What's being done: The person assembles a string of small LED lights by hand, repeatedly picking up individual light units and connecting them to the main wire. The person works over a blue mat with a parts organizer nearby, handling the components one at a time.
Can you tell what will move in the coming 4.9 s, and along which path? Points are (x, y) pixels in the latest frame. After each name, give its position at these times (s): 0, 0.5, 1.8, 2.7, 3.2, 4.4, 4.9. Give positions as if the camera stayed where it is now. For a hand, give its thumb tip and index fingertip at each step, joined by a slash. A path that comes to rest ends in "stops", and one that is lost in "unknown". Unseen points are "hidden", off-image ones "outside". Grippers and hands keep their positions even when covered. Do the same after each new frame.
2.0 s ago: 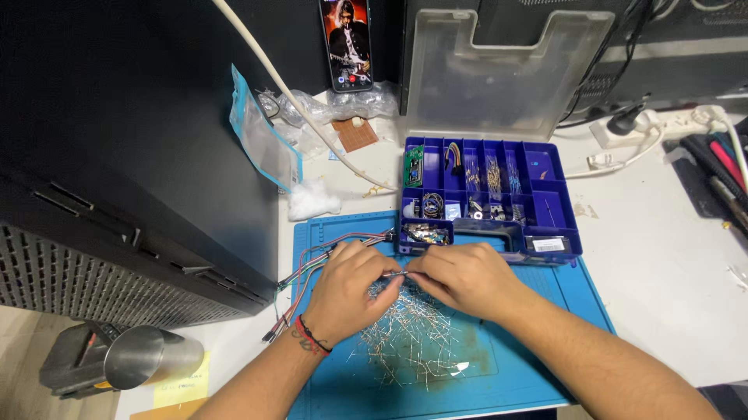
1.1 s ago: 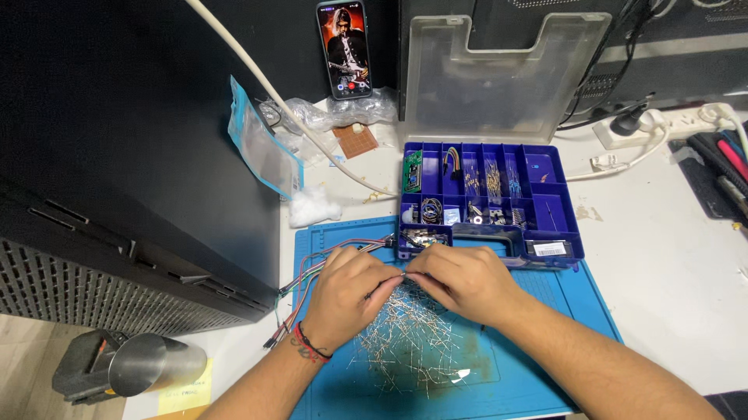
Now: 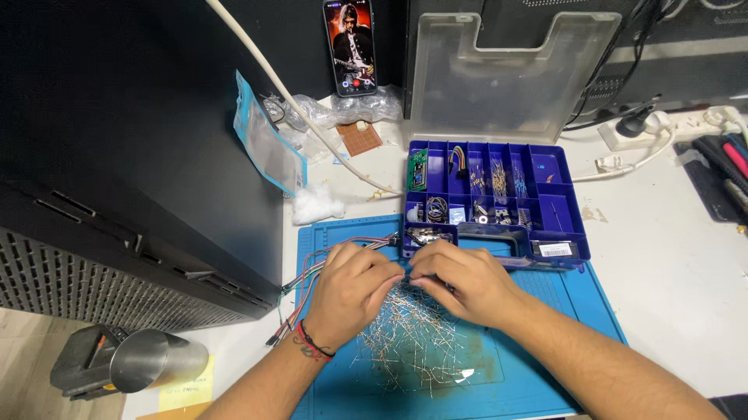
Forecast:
small blue resistor: (408, 275) (409, 278) (407, 283) (471, 221) (511, 180) hidden hidden
left hand: (398, 273)/(403, 269) (399, 274)/(404, 270) (407, 288)/(403, 283) (387, 262)/(388, 259) (400, 278)/(398, 274) (387, 269)/(393, 266) (403, 282)/(403, 278)
right hand: (415, 276)/(415, 278) (416, 272)/(419, 278) (417, 281)/(412, 283) (483, 206)/(488, 213) (516, 179)/(519, 178) (411, 307)/(419, 304) (414, 279)/(414, 276)

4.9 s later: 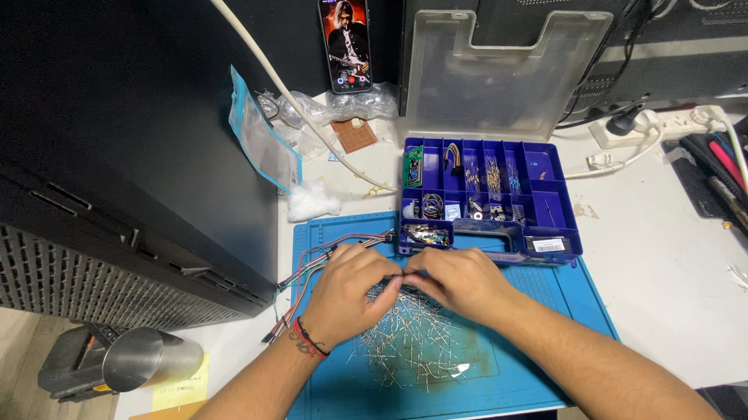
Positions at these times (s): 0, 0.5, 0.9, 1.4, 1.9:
small blue resistor: (403, 275) (401, 269) (405, 271) (403, 254) (497, 183)
left hand: (401, 277)/(400, 273) (392, 267)/(395, 264) (400, 274)/(401, 269) (389, 263)/(393, 263) (396, 272)/(395, 273)
right hand: (412, 275)/(411, 271) (411, 268)/(410, 266) (412, 266)/(412, 268) (424, 250)/(412, 254) (503, 184)/(504, 179)

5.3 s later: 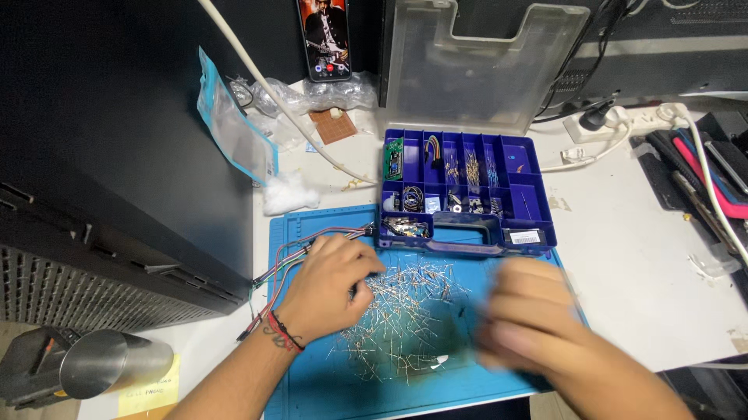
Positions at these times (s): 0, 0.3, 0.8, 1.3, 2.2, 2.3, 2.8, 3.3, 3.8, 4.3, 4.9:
left hand: (361, 283)/(382, 275) (369, 294)/(372, 286) (371, 282)/(366, 286) (383, 286)/(381, 274) (383, 276)/(386, 264) (384, 273)/(387, 265) (382, 270)/(388, 265) (374, 265)/(378, 263) (380, 273)/(382, 271) (385, 271)/(391, 263) (376, 265)/(381, 263)
right hand: (487, 345)/(488, 335) (404, 272)/(397, 264) (405, 291)/(402, 280) (399, 280)/(401, 279) (396, 273)/(394, 269) (396, 273)/(393, 270) (394, 274)/(395, 273) (396, 271)/(401, 273) (397, 275)/(399, 270) (396, 268)/(394, 264) (398, 265)/(399, 266)

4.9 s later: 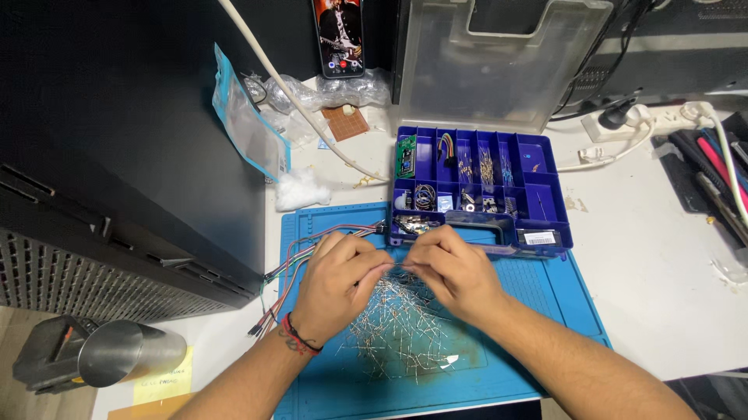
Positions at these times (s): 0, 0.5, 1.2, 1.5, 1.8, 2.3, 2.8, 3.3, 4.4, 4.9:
small blue resistor: (397, 264) (411, 243) (399, 271) (399, 269) (401, 267) (426, 239) (501, 173) hidden hidden hidden
left hand: (387, 261)/(391, 259) (378, 251)/(381, 249) (389, 267)/(396, 266) (390, 267)/(395, 266) (388, 265)/(394, 262) (388, 260)/(393, 239) (396, 270)/(398, 256) (398, 296)/(398, 277) (392, 276)/(385, 283) (381, 275)/(384, 274)
right hand: (409, 262)/(409, 263) (419, 251)/(423, 243) (403, 272)/(403, 270) (404, 270)/(406, 272) (405, 267)/(408, 268) (431, 239)/(434, 243) (502, 175)/(512, 175) (466, 196)/(466, 193) (405, 283)/(409, 279) (408, 282)/(413, 277)

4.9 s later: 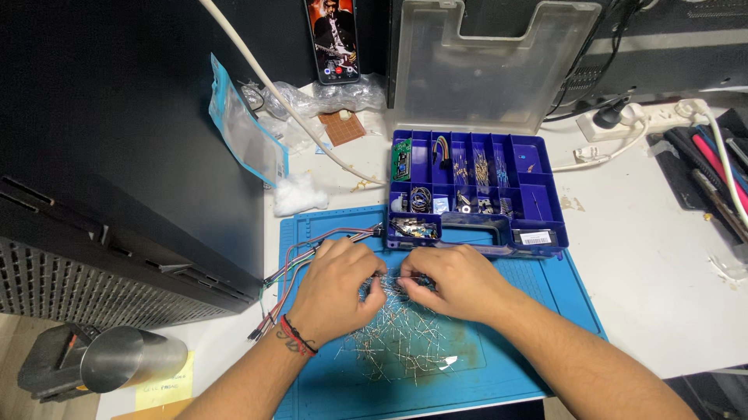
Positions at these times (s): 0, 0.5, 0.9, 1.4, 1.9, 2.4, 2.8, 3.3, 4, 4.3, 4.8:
small blue resistor: (393, 276) (397, 275) (396, 275) (395, 274) (394, 272) (395, 272) (394, 270) (398, 267) (486, 195) (500, 175) hidden
left hand: (378, 277)/(381, 276) (389, 276)/(392, 272) (390, 276)/(393, 271) (390, 275)/(392, 268) (391, 275)/(390, 268) (387, 271)/(390, 267) (387, 271)/(389, 266) (385, 269)/(386, 264) (383, 267)/(382, 250) (387, 270)/(385, 260) (395, 290)/(390, 280)
right hand: (405, 283)/(410, 278) (404, 280)/(409, 276) (404, 278)/(407, 275) (402, 273)/(403, 272) (399, 271)/(401, 272) (401, 270)/(401, 270) (401, 269)/(402, 269) (406, 269)/(410, 265) (494, 187)/(497, 194) (506, 174)/(515, 181) (480, 182)/(489, 189)

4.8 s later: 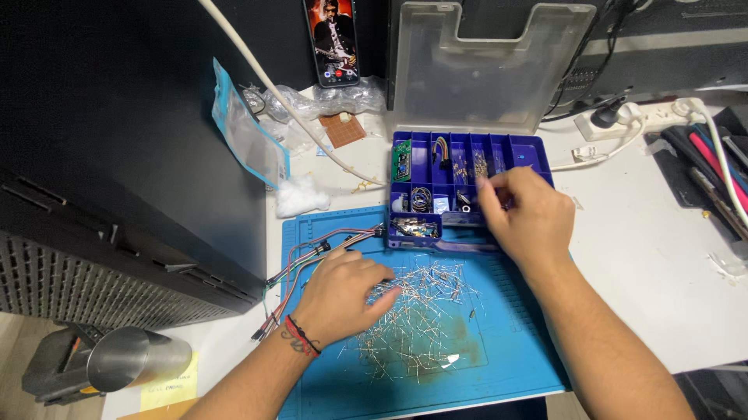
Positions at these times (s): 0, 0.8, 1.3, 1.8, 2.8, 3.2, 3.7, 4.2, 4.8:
small blue resistor: hidden hidden hidden (396, 275) (397, 271) (397, 272) (398, 271) (400, 267) (470, 202)
left hand: (397, 289)/(391, 279) (388, 283)/(377, 290) (390, 285)/(386, 279) (387, 275)/(386, 276) (390, 274)/(393, 272) (392, 274)/(394, 271) (392, 275)/(394, 272) (388, 271)/(393, 266) (387, 267)/(386, 247)
right hand: (480, 182)/(489, 189) (403, 304)/(408, 277) (409, 293)/(411, 287) (407, 286)/(412, 283) (404, 270)/(406, 270) (406, 271)/(408, 273) (404, 272)/(407, 269) (413, 265)/(414, 267) (477, 195)/(478, 199)

